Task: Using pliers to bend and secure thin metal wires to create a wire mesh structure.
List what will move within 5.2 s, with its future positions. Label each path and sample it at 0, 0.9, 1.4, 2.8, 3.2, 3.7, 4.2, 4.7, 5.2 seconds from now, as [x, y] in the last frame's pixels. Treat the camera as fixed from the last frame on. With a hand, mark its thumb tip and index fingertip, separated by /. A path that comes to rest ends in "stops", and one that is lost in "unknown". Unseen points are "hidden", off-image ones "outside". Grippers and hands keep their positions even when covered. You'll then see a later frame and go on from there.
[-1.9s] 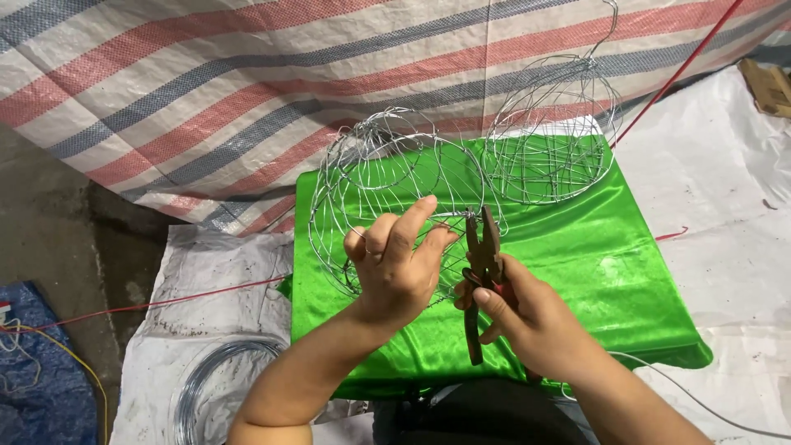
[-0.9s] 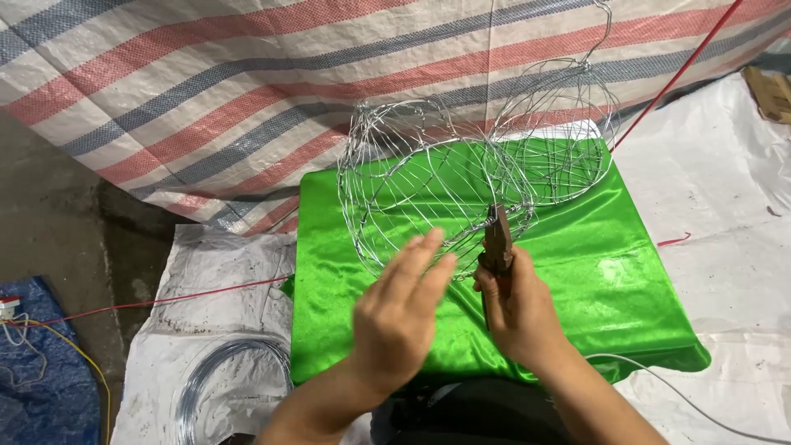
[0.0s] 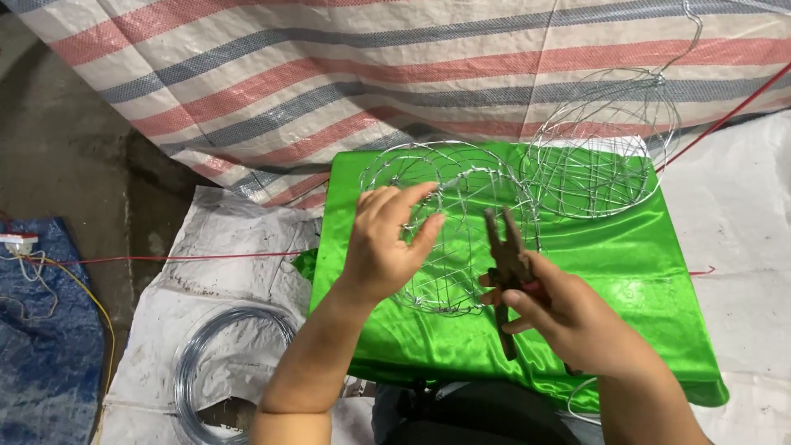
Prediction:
red-handled pliers: [514, 274] [578, 318] [571, 288] [575, 276] [572, 280] [564, 278] [568, 276] [601, 301] [503, 343]
cone-topped wire cage: [451, 222] [463, 229] [453, 227] [463, 214] [464, 213] [458, 213] [460, 209] [453, 205] [464, 203]
left hand: [441, 216]/[432, 186] [424, 225]/[393, 177] [432, 273]/[419, 263] [460, 287]/[459, 280] [457, 285]/[462, 276] [467, 289]/[456, 287] [461, 283]/[452, 278] [446, 277]/[444, 279] [462, 273]/[463, 268]
right hand: [510, 301]/[494, 257] [567, 339]/[564, 281] [555, 302]/[559, 257] [555, 289]/[560, 249] [551, 291]/[553, 260] [546, 292]/[546, 255] [550, 285]/[549, 258] [583, 310]/[588, 261] [497, 367]/[483, 324]

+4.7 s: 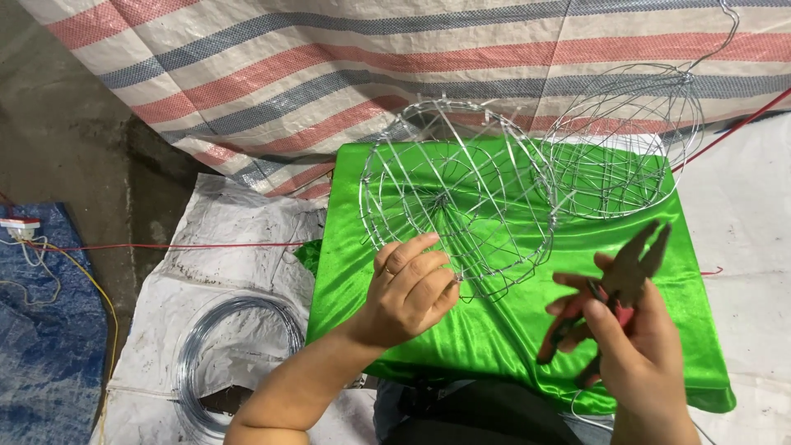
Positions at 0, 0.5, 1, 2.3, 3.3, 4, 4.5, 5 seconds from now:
red-handled pliers: [611, 299] [510, 338] [505, 335] [619, 375] [606, 317] [605, 338] [561, 306] [531, 284]
cone-topped wire cage: [460, 198] [472, 196] [477, 198] [524, 214] [505, 213] [525, 232] [493, 245] [494, 249]
left hand: [451, 272]/[449, 274] [468, 268]/[469, 263] [476, 281]/[476, 269] [526, 303]/[523, 301] [465, 265]/[461, 226] [482, 279]/[460, 279] [382, 245]/[384, 255] [376, 248]/[372, 266]
right hand: [592, 308]/[599, 258] [500, 363]/[487, 320] [494, 361]/[485, 314] [578, 379]/[588, 394] [580, 329]/[581, 280] [580, 346]/[574, 304] [586, 290]/[589, 268] [529, 284]/[533, 257]

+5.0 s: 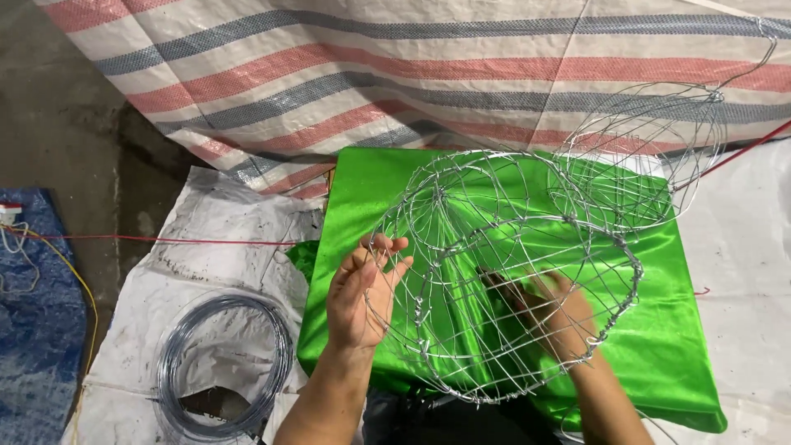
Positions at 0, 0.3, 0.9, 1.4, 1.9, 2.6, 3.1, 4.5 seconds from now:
cone-topped wire cage: [494, 269] [510, 271] [520, 269] [516, 271] [504, 267] [509, 259] [500, 267] [507, 265]
left hand: [373, 262]/[368, 280] [388, 274]/[394, 265] [404, 269]/[397, 289] [395, 259]/[398, 262] [384, 254]/[384, 259] [392, 249]/[396, 248] [395, 249]/[397, 260] [394, 246]/[392, 252]
right hand: [522, 300]/[527, 273] [539, 423]/[557, 363] [448, 385]/[488, 316] [489, 375]/[518, 303] [508, 373]/[537, 273] [480, 358]/[524, 259] [480, 318]/[526, 298] [564, 295]/[568, 274]

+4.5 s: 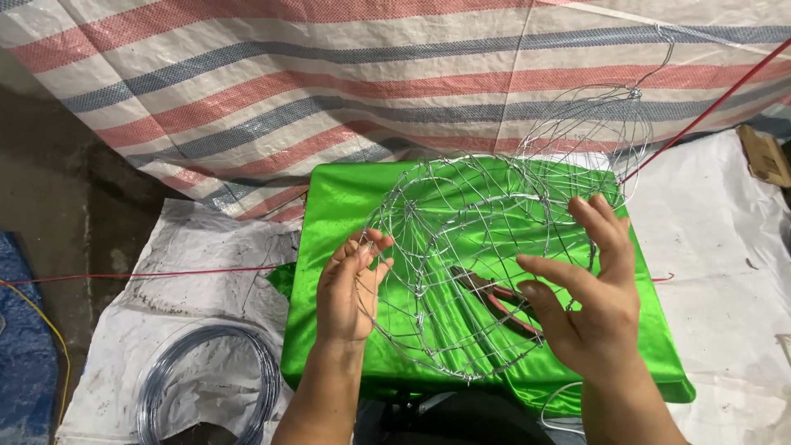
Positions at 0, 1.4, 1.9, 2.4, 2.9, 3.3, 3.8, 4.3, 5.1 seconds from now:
cone-topped wire cage: [470, 262] [465, 264] [424, 267] [425, 228] [461, 225] [457, 227] [468, 237] [472, 235] [474, 242]
left hand: [366, 255]/[365, 260] [355, 254]/[350, 262] [304, 263]/[301, 249] [346, 260]/[334, 226] [404, 311]/[402, 252] [406, 310]/[407, 254] [352, 246]/[356, 207] [358, 246]/[373, 208] [351, 235]/[380, 204]
right hand: [521, 284]/[521, 264] [488, 347]/[518, 267] [496, 376]/[529, 322] [519, 320]/[526, 253] [519, 255]/[536, 218] [481, 270]/[522, 229] [512, 275]/[539, 221] [503, 277]/[531, 220] [566, 248]/[530, 250]

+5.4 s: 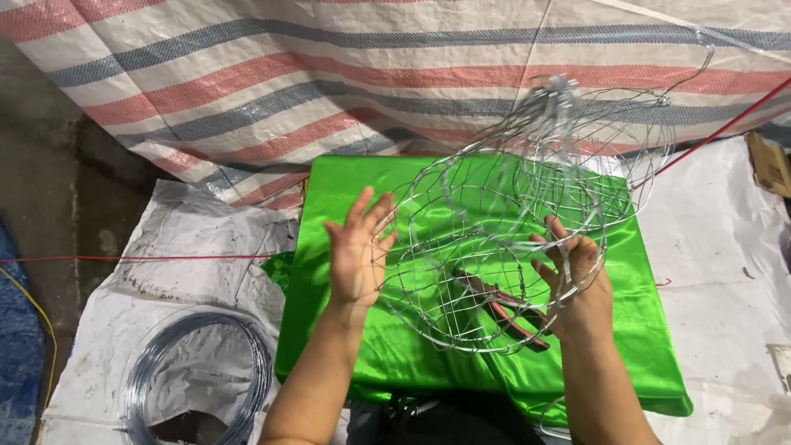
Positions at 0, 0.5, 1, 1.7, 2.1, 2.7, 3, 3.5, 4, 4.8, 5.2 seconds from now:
red-handled pliers: [498, 304] [498, 304] [498, 304] [498, 304] [498, 304] [498, 304] [498, 304] [498, 304] [498, 304] [534, 296] [535, 345]
cone-topped wire cage: [497, 229] [473, 210] [453, 203] [442, 199] [439, 199] [432, 202] [434, 202] [431, 207] [430, 209] [434, 204] [439, 200]
left hand: [322, 223]/[370, 186] [373, 223]/[383, 193] [376, 206]/[366, 182] [351, 197]/[357, 184] [365, 213]/[359, 189] [449, 240]/[430, 195] [448, 243]/[420, 195] [427, 225]/[416, 235] [420, 227]/[422, 215] [429, 227]/[423, 226] [445, 245]/[446, 201]
right hand: [598, 248]/[565, 251] [566, 232]/[533, 238] [535, 212]/[505, 220] [511, 216]/[501, 221] [482, 233]/[522, 199] [472, 243]/[500, 212] [473, 246]/[500, 215] [486, 254]/[510, 213] [496, 277]/[529, 239] [521, 308]/[539, 297] [515, 354]/[503, 347]

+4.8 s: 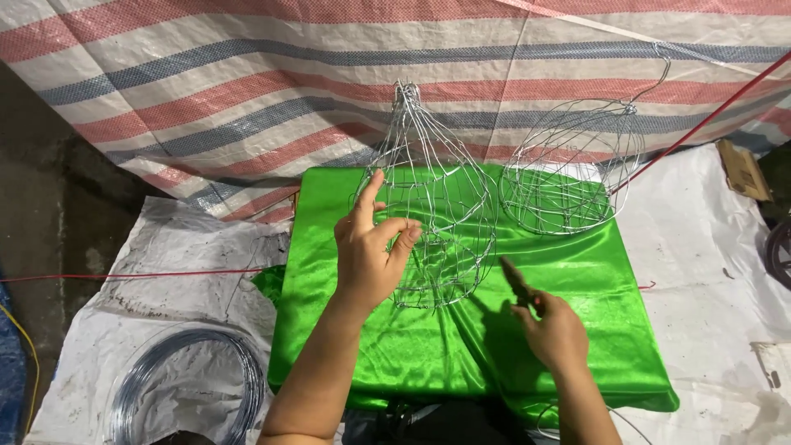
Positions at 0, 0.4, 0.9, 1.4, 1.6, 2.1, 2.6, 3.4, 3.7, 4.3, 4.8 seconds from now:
red-handled pliers: [526, 297] [527, 341] [463, 332] [459, 318] [458, 317] [458, 320] [461, 318] [475, 317] [478, 319] [489, 331] [494, 274]
cone-topped wire cage: [426, 208] [431, 204] [432, 194] [435, 199] [435, 199] [435, 201] [436, 203] [439, 204] [440, 206] [434, 200] [411, 190]
left hand: [422, 230]/[416, 229] [438, 247]/[438, 204] [456, 239]/[443, 186] [462, 243]/[449, 193] [461, 244]/[449, 194] [457, 242]/[449, 193] [461, 246]/[456, 199] [467, 248]/[461, 202] [467, 251]/[463, 206] [469, 249]/[467, 208] [440, 225]/[417, 197]
right hand: [515, 309]/[532, 299] [509, 353]/[497, 347] [450, 345]/[440, 327] [447, 326]/[438, 308] [445, 326]/[437, 305] [442, 328]/[436, 313] [445, 324]/[443, 313] [452, 333]/[456, 313] [452, 333]/[458, 320] [477, 344]/[462, 325] [466, 280]/[476, 267]

